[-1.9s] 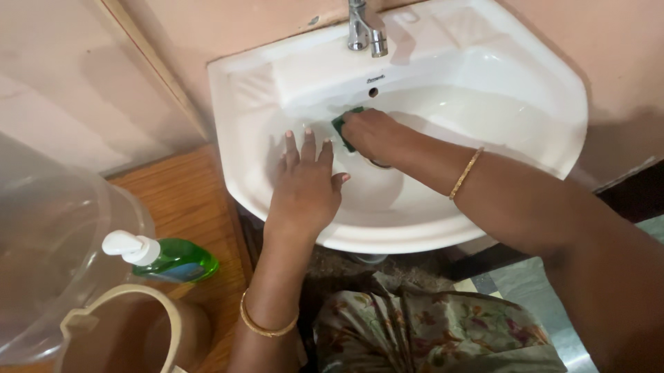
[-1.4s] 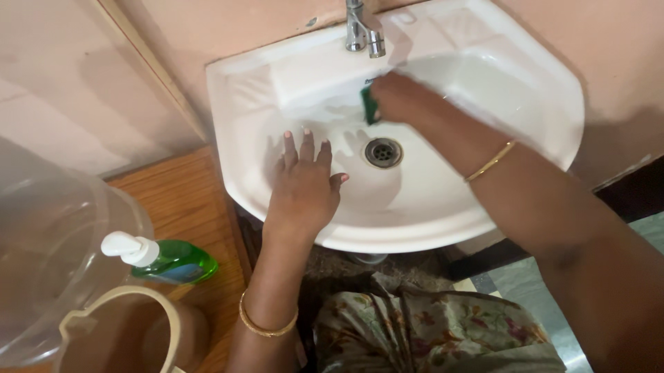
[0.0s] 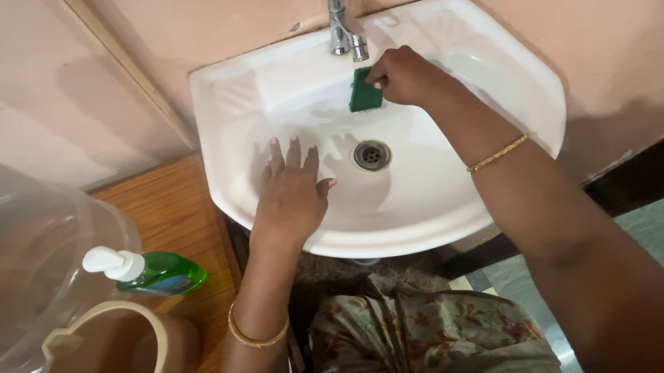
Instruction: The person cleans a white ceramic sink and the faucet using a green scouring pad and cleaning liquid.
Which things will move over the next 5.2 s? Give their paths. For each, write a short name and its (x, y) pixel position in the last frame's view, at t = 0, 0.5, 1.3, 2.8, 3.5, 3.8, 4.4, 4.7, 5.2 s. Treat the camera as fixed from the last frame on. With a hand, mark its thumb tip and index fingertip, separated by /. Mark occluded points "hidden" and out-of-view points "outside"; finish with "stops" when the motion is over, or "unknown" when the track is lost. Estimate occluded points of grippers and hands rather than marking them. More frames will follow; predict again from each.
green scouring pad: (365, 91) (423, 94) (329, 149) (405, 138) (418, 169) (362, 205) (348, 225) (465, 191) (459, 195)
left hand: (332, 182)/(312, 149) (332, 182)/(310, 148) (332, 179)/(311, 144) (330, 181)/(309, 148) (331, 181)/(310, 147) (329, 179)/(308, 146) (333, 179)/(313, 146) (345, 181)/(324, 146) (396, 202)/(380, 173)
right hand: (388, 89)/(371, 83) (413, 87)/(428, 70) (345, 169)/(333, 154) (395, 140)/(395, 133) (413, 165)/(416, 154) (368, 201)/(369, 201) (337, 233)/(353, 226) (439, 188)/(454, 191) (468, 193)/(465, 201)

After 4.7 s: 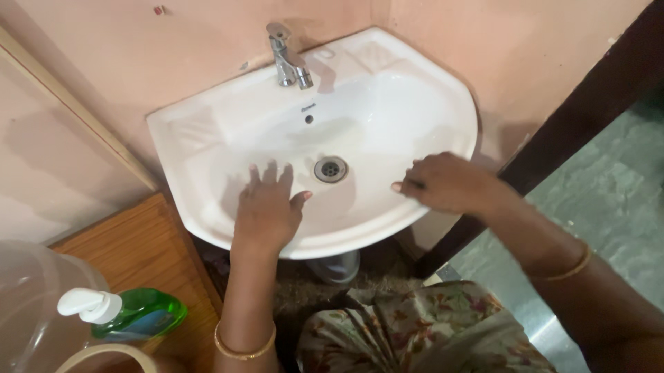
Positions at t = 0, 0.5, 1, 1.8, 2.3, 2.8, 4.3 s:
green scouring pad: (414, 184) (411, 190) (358, 219) (410, 189) (401, 202) (345, 220) (382, 178)
left hand: (309, 193)/(286, 165) (356, 203)/(340, 181) (349, 205)/(335, 184) (345, 205)/(332, 183) (347, 208)/(333, 184) (334, 207)/(332, 185) (340, 209)/(327, 186)
right hand: (391, 185)/(406, 187) (417, 187)/(418, 195) (368, 225)/(370, 222) (423, 190)/(414, 190) (413, 205)/(403, 198) (355, 234)/(368, 240) (394, 195)/(381, 169)

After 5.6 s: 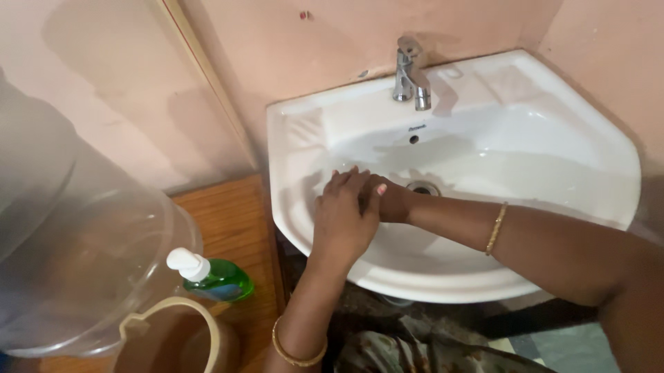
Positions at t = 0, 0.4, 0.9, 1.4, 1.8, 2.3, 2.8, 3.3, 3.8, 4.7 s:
green scouring pad: hidden hidden (374, 242) (348, 181) (354, 195) (360, 211) (372, 216) (354, 175) (342, 157) (348, 159)
left hand: (379, 189)/(367, 174) (383, 192)/(367, 177) (382, 182)/(352, 158) (372, 178)/(334, 140) (376, 178)/(343, 146) (369, 172)/(339, 145) (369, 170)/(339, 146) (369, 173)/(342, 149) (382, 192)/(358, 172) (383, 197)/(358, 178)
right hand: (357, 212)/(351, 208) (363, 224)/(351, 216) (363, 224)/(358, 222) (356, 213)/(336, 203) (350, 217)/(339, 211) (370, 222)/(356, 217) (374, 222)/(356, 214) (360, 212)/(340, 188) (368, 196)/(351, 166) (369, 189)/(350, 162)

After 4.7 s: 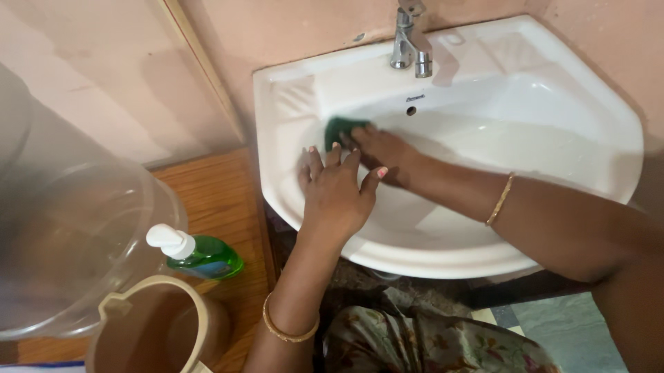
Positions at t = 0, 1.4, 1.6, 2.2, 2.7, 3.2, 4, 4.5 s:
green scouring pad: (343, 133) (355, 162) (363, 172) (356, 152) (315, 66) (303, 72) (289, 79) (318, 73)
left hand: (380, 172)/(354, 152) (346, 158)/(314, 139) (350, 160)/(317, 140) (377, 166)/(327, 118) (330, 82)/(305, 63) (328, 86)/(301, 73) (307, 78)/(273, 65) (336, 79)/(304, 61)
right hand: (365, 164)/(345, 135) (353, 177)/(350, 168) (357, 183)/(355, 177) (370, 147)/(361, 142) (398, 75)/(389, 42) (403, 96)/(394, 67) (407, 100)/(396, 70) (406, 100)/(395, 71)

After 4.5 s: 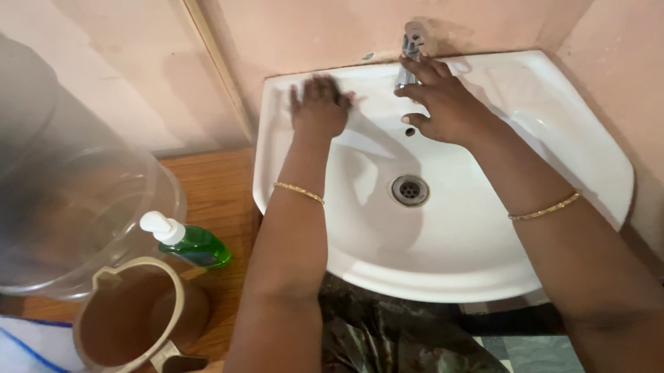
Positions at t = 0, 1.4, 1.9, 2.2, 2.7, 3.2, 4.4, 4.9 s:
green scouring pad: (331, 87) (302, 91) (298, 95) (283, 90) (301, 89) (343, 92) (378, 82) (361, 81)
left hand: (346, 94)/(319, 75) (320, 88)/(284, 75) (319, 103)/(293, 91) (295, 89)/(256, 76) (320, 89)/(278, 75) (360, 97)/(333, 76) (376, 101)/(373, 92) (358, 107)/(365, 83)
right hand: (406, 121)/(398, 93) (417, 100)/(417, 72) stops

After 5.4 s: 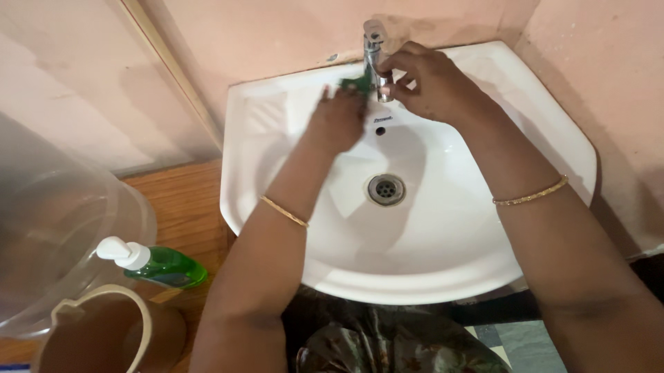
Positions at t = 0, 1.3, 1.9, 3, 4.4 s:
green scouring pad: (357, 84) (451, 64) (470, 63) (431, 65) (497, 52)
right hand: (388, 91)/(384, 69) (443, 83)/(442, 74) (434, 78)/(459, 53) (407, 93)/(425, 66) (473, 68)/(498, 53)

